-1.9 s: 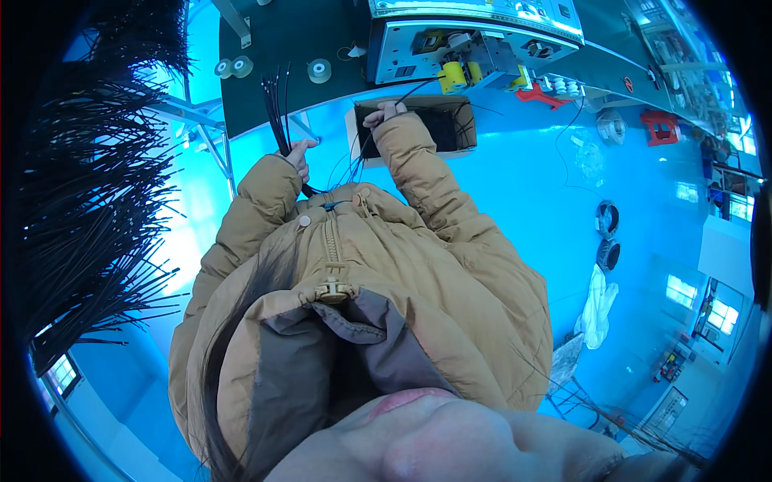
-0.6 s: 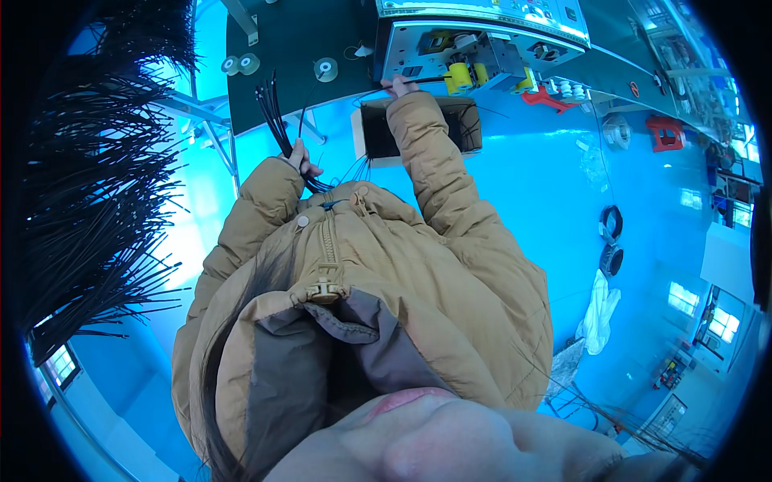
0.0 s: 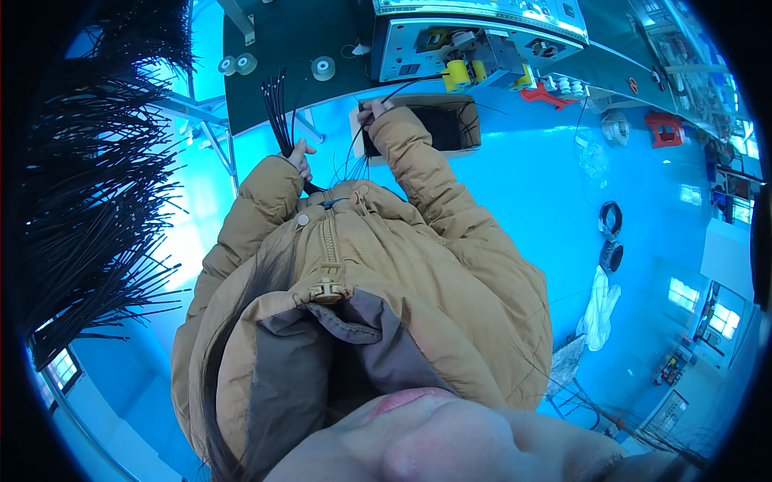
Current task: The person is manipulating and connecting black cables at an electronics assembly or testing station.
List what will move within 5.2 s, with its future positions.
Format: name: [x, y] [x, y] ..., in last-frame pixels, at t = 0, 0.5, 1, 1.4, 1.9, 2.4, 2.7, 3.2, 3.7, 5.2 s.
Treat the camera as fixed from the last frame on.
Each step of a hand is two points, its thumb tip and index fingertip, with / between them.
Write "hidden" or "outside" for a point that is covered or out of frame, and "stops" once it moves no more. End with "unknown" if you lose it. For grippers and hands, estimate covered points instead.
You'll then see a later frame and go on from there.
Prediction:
single black cable: [376, 106] [370, 119] [304, 135] hidden hidden hidden hidden hidden hidden hidden
single black cable: hidden hidden hidden hidden [377, 97] [383, 107] [389, 115] [307, 134] hidden hidden
single black cable: hidden hidden hidden hidden hidden hidden hidden hidden [374, 94] [348, 135]
left hand: [301, 139]/[312, 153] [308, 139]/[314, 150] [311, 140]/[318, 145] [307, 145]/[324, 148] [307, 148]/[319, 139] [311, 148]/[319, 148] [307, 143]/[313, 151] [309, 135]/[321, 138] [301, 143]/[308, 159] [305, 135]/[317, 136]
right hand: [379, 100]/[369, 107] [364, 124]/[361, 126] [320, 184]/[325, 178] [363, 119]/[364, 109] [382, 85]/[370, 89] [382, 108]/[375, 109] [381, 117]/[378, 117] [322, 180]/[322, 169] [379, 97]/[382, 95] [342, 148]/[344, 145]

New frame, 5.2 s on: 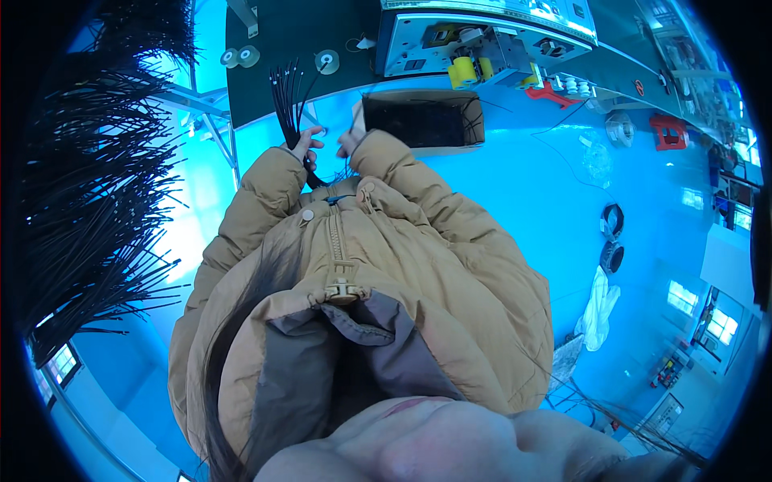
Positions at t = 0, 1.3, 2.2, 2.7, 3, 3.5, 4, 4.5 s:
single black cable: hidden [385, 94] [369, 112] [304, 141] hidden hidden hidden hidden
single black cable: hidden hidden hidden hidden [389, 90] [392, 88] [377, 104] [353, 135]
left hand: [307, 129]/[319, 130] [304, 138]/[314, 148] [309, 139]/[311, 144] [308, 138]/[319, 148] [312, 138]/[321, 151] [305, 139]/[312, 150] [310, 139]/[316, 148] [311, 135]/[318, 139]
right hand: [345, 143]/[346, 140] [385, 89]/[379, 92] [360, 122]/[358, 118] [323, 172]/[325, 165] [381, 105]/[387, 89] [393, 80]/[387, 81] [379, 97]/[369, 103] [349, 140]/[346, 135]

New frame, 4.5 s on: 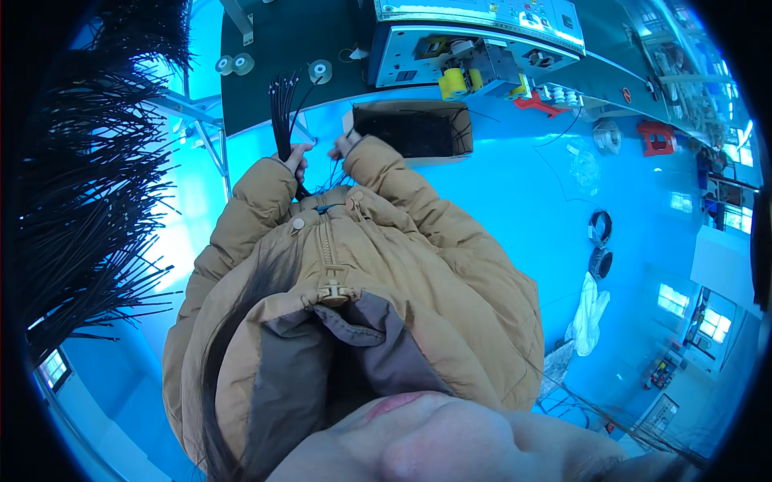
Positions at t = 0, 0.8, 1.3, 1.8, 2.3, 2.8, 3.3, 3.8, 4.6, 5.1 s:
single black cable: hidden [372, 99] [380, 101] [373, 112] [338, 146] hidden hidden hidden hidden hidden
single black cable: hidden hidden hidden hidden hidden hidden [384, 93] [375, 104] [329, 144] [300, 144]
left hand: [302, 145]/[309, 149] [301, 143]/[312, 157] [295, 149]/[303, 165] [300, 151]/[304, 160] [300, 146]/[309, 148] [295, 146]/[304, 160] [292, 149]/[302, 165] [299, 151]/[304, 161] [303, 143]/[313, 145] [298, 145]/[309, 152]
right hand: [339, 150]/[336, 145] [368, 107]/[371, 101] [381, 94]/[371, 97] [372, 104]/[364, 108] [332, 147]/[332, 149] [323, 176]/[325, 170] [393, 81]/[387, 79] [385, 92]/[372, 93] [327, 161]/[326, 158] [317, 184]/[321, 181]

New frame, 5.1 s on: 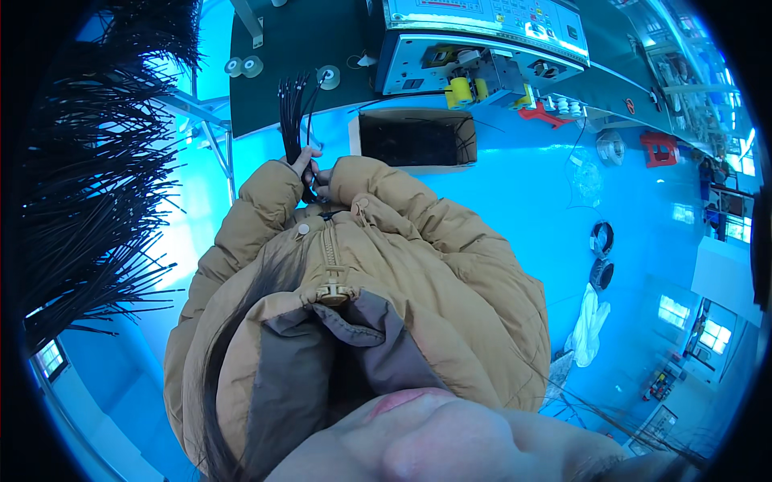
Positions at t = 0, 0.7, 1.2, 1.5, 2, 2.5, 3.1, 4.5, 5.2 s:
single black cable: hidden [392, 102] [381, 118] [380, 126] [311, 149] hidden hidden hidden hidden
single black cable: hidden hidden hidden hidden hidden [385, 104] [382, 115] [307, 151] hidden
left hand: [307, 148]/[317, 156] [297, 151]/[305, 171] [300, 151]/[305, 169] [308, 151]/[311, 164] [311, 151]/[320, 154] [313, 153]/[316, 168] [311, 157]/[315, 170] [310, 156]/[319, 161] [308, 157]/[312, 171]
right hand: [324, 188]/[327, 186] [395, 93]/[386, 95] [382, 109]/[370, 113] [381, 118]/[369, 121] [320, 192]/[325, 184] [373, 126]/[379, 114] [386, 106]/[374, 111] [320, 193]/[328, 191] [394, 101]/[392, 104]

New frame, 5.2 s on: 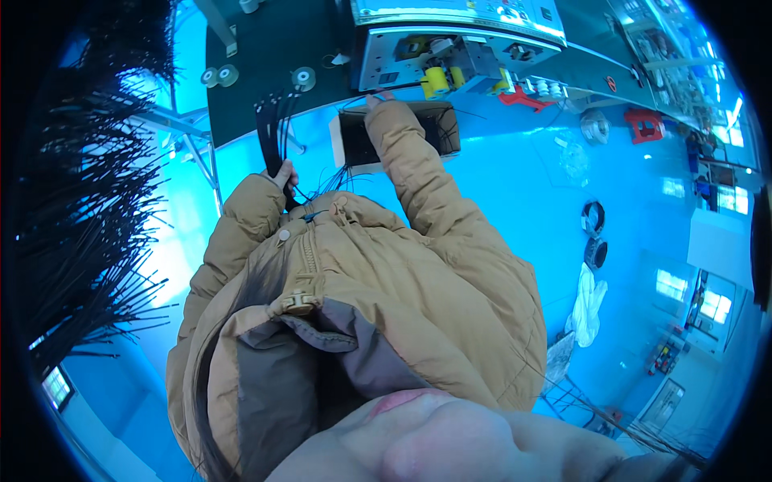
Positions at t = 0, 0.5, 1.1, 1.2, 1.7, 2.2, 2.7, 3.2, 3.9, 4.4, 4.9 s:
bundle of black cables: [275, 165] [270, 163] [271, 160] [273, 154] [267, 134] [237, 108] [262, 111] [255, 106] [309, 76] [284, 94] [275, 94]
clear tape roll: [304, 78] [304, 78] [304, 78] [304, 78] [304, 78] [305, 88] [306, 96] [277, 116] [291, 100] [266, 90] [270, 100]
single black cable: [372, 93] [352, 115] [317, 152] [287, 153] hidden hidden hidden hidden hidden hidden hidden
left hand: [287, 161]/[293, 175] [280, 157]/[287, 175] [289, 151]/[293, 163] [290, 149]/[296, 159] [279, 127]/[285, 140] [256, 123]/[270, 130] [262, 118]/[272, 124] [256, 112]/[263, 121] [295, 112]/[284, 117] [287, 103]/[283, 111] [274, 101]/[273, 114]
right hand: [369, 97]/[367, 99] [348, 110]/[341, 117] [312, 157]/[319, 166] [304, 179]/[315, 184] [275, 185]/[282, 183] [223, 62]/[220, 85] [311, 100]/[314, 77] [278, 112]/[277, 110] [288, 92]/[300, 103] [300, 93]/[302, 95] [280, 108]/[262, 95]

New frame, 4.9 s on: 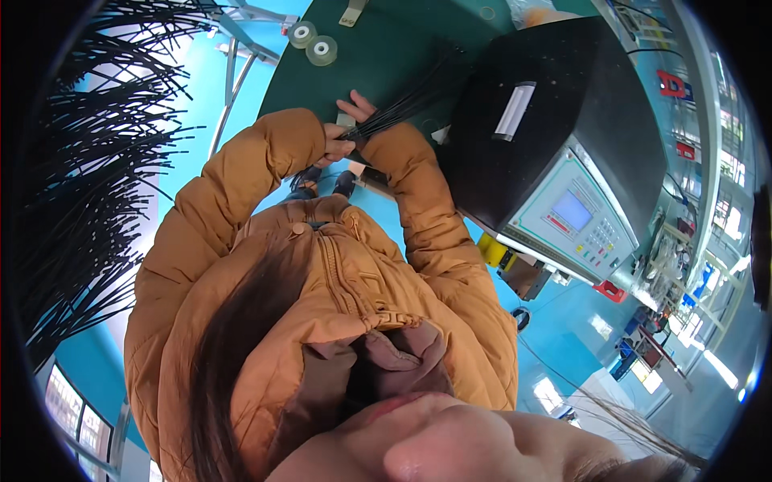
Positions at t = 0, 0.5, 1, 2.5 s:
clear tape roll: [346, 120] [354, 119] [365, 140] [340, 115]
right hand: [349, 135]/[341, 107] [350, 126]/[358, 107] [352, 150]/[358, 138] [353, 129]/[352, 93]

